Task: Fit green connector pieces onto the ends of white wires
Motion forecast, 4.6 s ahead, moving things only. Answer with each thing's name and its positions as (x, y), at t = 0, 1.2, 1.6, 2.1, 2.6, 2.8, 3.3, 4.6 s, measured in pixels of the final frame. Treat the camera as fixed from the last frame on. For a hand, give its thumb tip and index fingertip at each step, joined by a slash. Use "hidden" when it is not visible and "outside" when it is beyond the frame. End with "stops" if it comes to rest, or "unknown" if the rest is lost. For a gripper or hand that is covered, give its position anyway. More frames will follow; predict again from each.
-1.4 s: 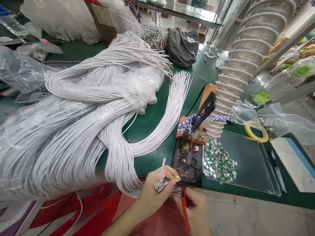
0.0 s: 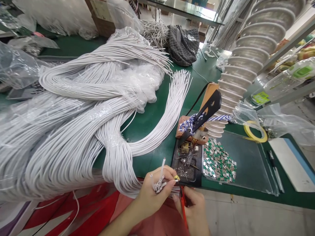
red-handled wire cutters: (184, 207) hidden (185, 208) (185, 207) (184, 207) (185, 207) (185, 206) (191, 232)
small bunch of white wires: (159, 185) (165, 187) (165, 187) (166, 188) (165, 187) (165, 187) (167, 190) (158, 217)
left hand: (174, 181)/(173, 189) (176, 185)/(172, 193) (176, 184)/(173, 194) (176, 183)/(175, 192) (176, 183)/(175, 191) (176, 184)/(175, 192) (175, 187)/(175, 195) (177, 211)/(174, 225)

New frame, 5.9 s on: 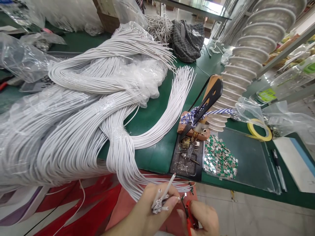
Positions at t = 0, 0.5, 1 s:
red-handled wire cutters: (189, 217) (190, 220) (192, 223)
small bunch of white wires: (159, 203) (167, 214) (154, 205)
left hand: (175, 196)/(175, 209) (177, 207)/(172, 218) (173, 201)/(170, 214)

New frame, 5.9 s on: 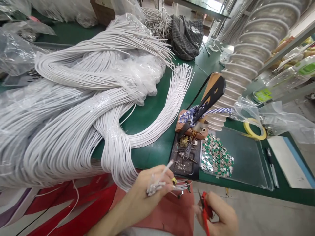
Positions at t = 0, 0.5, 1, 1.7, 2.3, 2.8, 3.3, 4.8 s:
red-handled wire cutters: (205, 210) (285, 174) (281, 173) stops
small bunch of white wires: (155, 187) (153, 161) (159, 165) (164, 170) (163, 172) (165, 180) (163, 179) (164, 169)
small green connector piece: hidden hidden hidden (234, 165) (185, 176) (184, 178) (182, 176) (202, 176)
left hand: (170, 183)/(171, 194) (168, 162)/(168, 169) (170, 165)/(172, 170) (171, 168)/(173, 177) (172, 171)/(174, 179) (178, 178)/(180, 188) (175, 175)/(176, 185) (174, 166)/(174, 175)
right hand: (195, 204)/(207, 221) (277, 170)/(285, 180) (238, 160)/(237, 165) (236, 162)/(238, 165) (189, 179)/(183, 178) (188, 179)/(187, 185) (184, 180)/(184, 180) (212, 182)/(207, 173)

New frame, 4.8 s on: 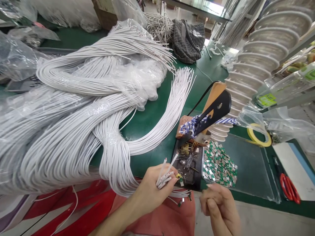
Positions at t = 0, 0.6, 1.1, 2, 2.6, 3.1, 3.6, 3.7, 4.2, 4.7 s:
small green connector piece: (204, 187) (190, 188) (185, 179) (185, 178) (183, 175) (183, 174) (183, 176) stops
right hand: (215, 195)/(210, 185) (193, 190)/(189, 193) (190, 180)/(188, 184) (189, 181)/(187, 185) (184, 178)/(182, 179) (186, 176)/(184, 179) (185, 180)/(182, 181) stops

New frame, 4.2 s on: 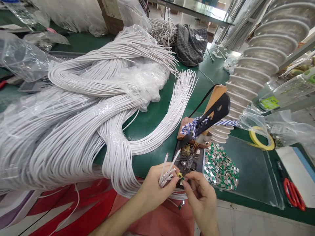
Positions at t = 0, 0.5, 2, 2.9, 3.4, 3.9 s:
right hand: (184, 182)/(183, 180) (185, 182)/(184, 182) (188, 183)/(193, 190) (185, 180)/(184, 182) (186, 179)/(185, 177) (184, 183)/(185, 178)

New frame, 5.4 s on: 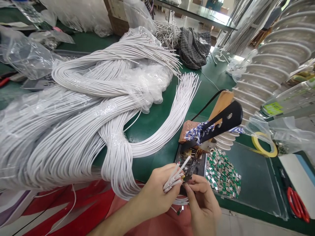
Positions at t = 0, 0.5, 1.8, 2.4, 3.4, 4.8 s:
small bunch of white wires: (173, 181) (169, 180) (155, 212) (156, 218) outside hidden
small green connector piece: (185, 182) (188, 188) (181, 233) (180, 226) hidden hidden
left hand: (180, 179)/(177, 190) (178, 178)/(177, 188) (171, 212)/(178, 222) (171, 218)/(179, 222) outside unknown
right hand: (187, 187)/(188, 191) (193, 189)/(194, 195) (201, 215)/(197, 220) (191, 202)/(190, 204) (186, 226)/(184, 234) (194, 216)/(191, 214)

